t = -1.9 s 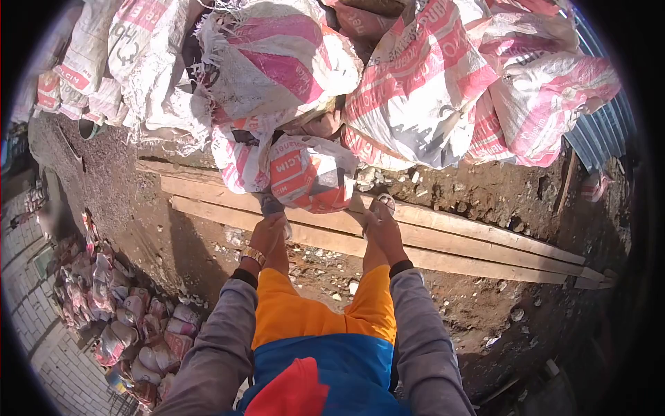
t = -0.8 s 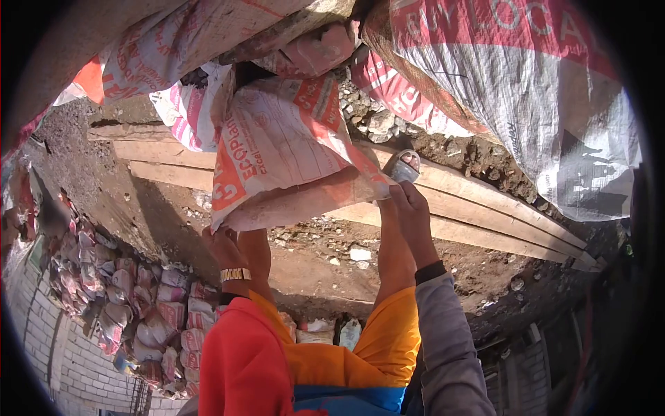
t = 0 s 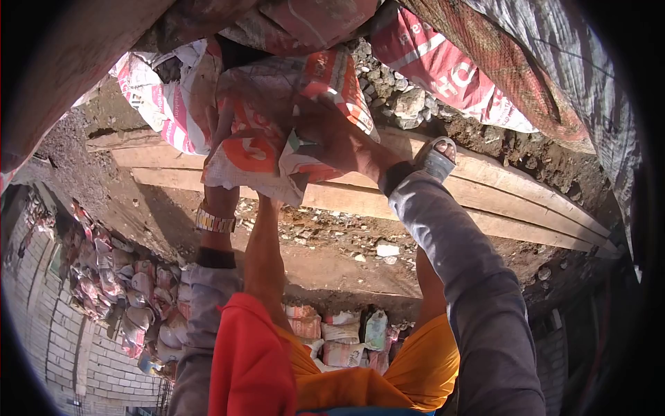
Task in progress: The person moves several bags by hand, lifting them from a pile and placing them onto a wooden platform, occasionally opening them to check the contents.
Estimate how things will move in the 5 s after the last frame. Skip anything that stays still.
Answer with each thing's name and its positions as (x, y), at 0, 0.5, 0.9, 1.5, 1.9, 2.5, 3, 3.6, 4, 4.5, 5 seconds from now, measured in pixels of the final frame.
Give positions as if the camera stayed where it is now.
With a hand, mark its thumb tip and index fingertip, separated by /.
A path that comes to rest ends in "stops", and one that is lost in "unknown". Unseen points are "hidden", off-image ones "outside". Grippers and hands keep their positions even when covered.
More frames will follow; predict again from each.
orange and white sack: (288, 123) (315, 185) (351, 203) (343, 200) (368, 187) outside hidden hidden hidden hidden hidden
left hand: (240, 142)/(250, 141) (197, 233)/(213, 253) (262, 221)/(261, 218) (297, 205)/(292, 169) (304, 198)/(302, 185) unknown
right hand: (303, 141)/(301, 122) (396, 245)/(375, 251) (418, 255)/(424, 240) (381, 238)/(375, 213) (410, 236)/(419, 223) outside unknown

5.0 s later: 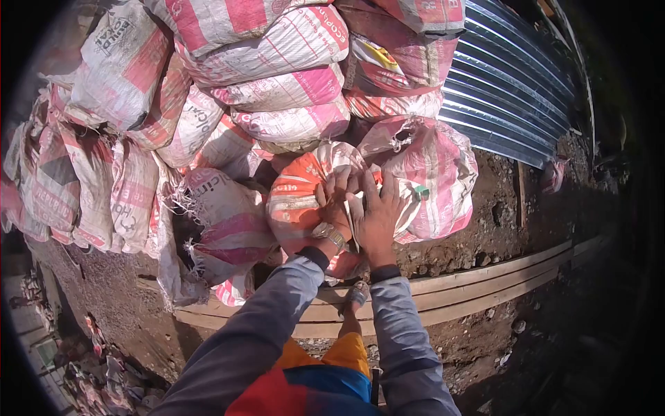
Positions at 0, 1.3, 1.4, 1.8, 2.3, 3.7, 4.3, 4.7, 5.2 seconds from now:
orange and white sack: (322, 203) (322, 231) stops
left hand: (364, 198)/(355, 172) (170, 378)/(173, 377) (175, 373)/(177, 371) (182, 375)/(181, 367) (249, 402)/(253, 400) (197, 275)/(169, 257) (175, 249)/(163, 216) (204, 239)/(174, 218) (201, 241)/(178, 216)
right hand: (355, 195)/(373, 170) (345, 402)/(345, 399) (355, 377)/(357, 371) (286, 356)/(291, 338) (362, 377)/(364, 371) (364, 384)/(366, 376) (325, 387)/(330, 378) (324, 400)/(330, 393) (320, 394)/(326, 388)

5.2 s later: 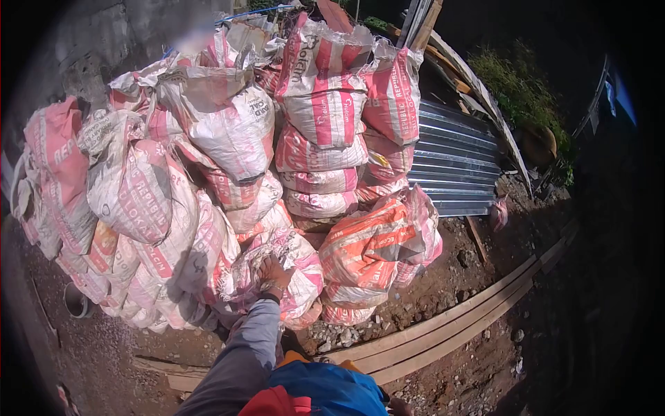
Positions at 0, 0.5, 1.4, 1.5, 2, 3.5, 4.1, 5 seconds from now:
pink and white sack of gravel: (256, 347) (256, 347) (256, 347) (256, 347) (258, 343) (252, 372) (266, 366) (272, 372)
left hand: (293, 266)/(271, 251) (282, 300)/(261, 281) (264, 371)/(264, 372) (251, 360)/(249, 362) (253, 344)/(242, 346) (227, 392)/(223, 396) (237, 385)/(228, 381) (250, 382)/(247, 379)
right hand: (389, 398)/(390, 394) (390, 344)/(389, 342) (304, 353)/(309, 348) (289, 346)/(300, 339) (268, 330)/(270, 331) (274, 378)/(281, 381) (313, 376)/(311, 357) (283, 375)/(286, 368)

